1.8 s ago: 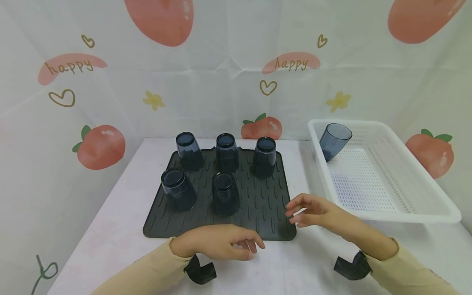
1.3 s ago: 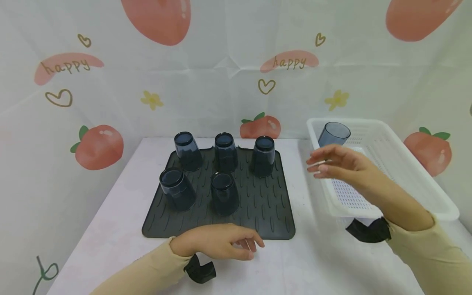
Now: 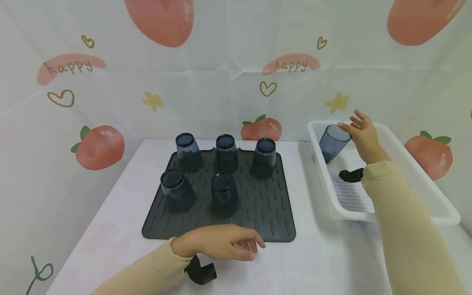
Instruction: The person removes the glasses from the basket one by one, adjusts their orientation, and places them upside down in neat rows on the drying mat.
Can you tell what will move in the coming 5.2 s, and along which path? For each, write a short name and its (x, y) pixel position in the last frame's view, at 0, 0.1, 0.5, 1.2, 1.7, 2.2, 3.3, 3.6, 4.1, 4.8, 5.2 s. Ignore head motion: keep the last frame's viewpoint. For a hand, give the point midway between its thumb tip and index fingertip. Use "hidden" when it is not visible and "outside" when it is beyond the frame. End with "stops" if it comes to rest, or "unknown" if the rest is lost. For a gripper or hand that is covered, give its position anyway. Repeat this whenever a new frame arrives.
blue translucent drinking glass: (333, 143) (333, 143) (333, 143) (333, 143) (334, 144) (336, 149) (354, 126) (344, 130) (324, 148) (304, 176) (297, 186)
left hand: (257, 256) (257, 256) (256, 256) (256, 256) (257, 257) (257, 256) (257, 253) (255, 252) (255, 253) (258, 228) (260, 211)
right hand: (348, 116) (346, 118) (339, 127) (337, 131) (336, 132) (337, 137) (364, 108) (357, 116) (339, 135) (317, 164) (308, 175)

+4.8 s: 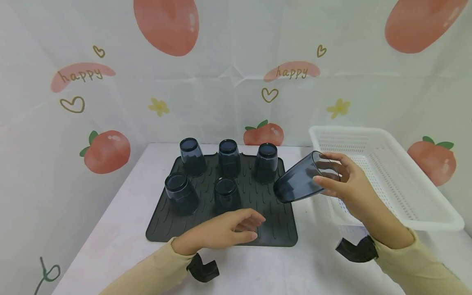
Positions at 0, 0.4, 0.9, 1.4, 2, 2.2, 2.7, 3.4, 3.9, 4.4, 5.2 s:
blue translucent drinking glass: (304, 179) (297, 189) (292, 196) (284, 199) (281, 201) (280, 202) (275, 205) (266, 209) (263, 205) (266, 199) (270, 196)
left hand: (259, 231) (262, 213) (268, 211) (272, 212) (267, 210) (264, 210) (257, 205) (257, 200) (256, 195) (261, 191) (271, 189)
right hand: (316, 167) (308, 178) (303, 185) (296, 189) (297, 189) (297, 194) (292, 208) (284, 234) (285, 247) stops

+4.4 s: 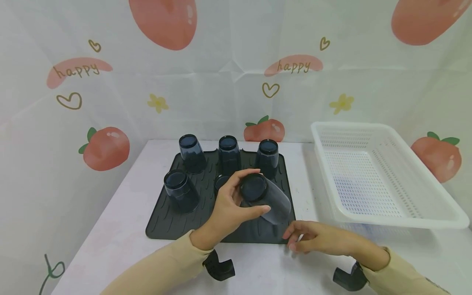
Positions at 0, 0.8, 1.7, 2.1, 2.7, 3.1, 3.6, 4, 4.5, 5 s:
left hand: (262, 189) (272, 188) (278, 186) (277, 188) stops

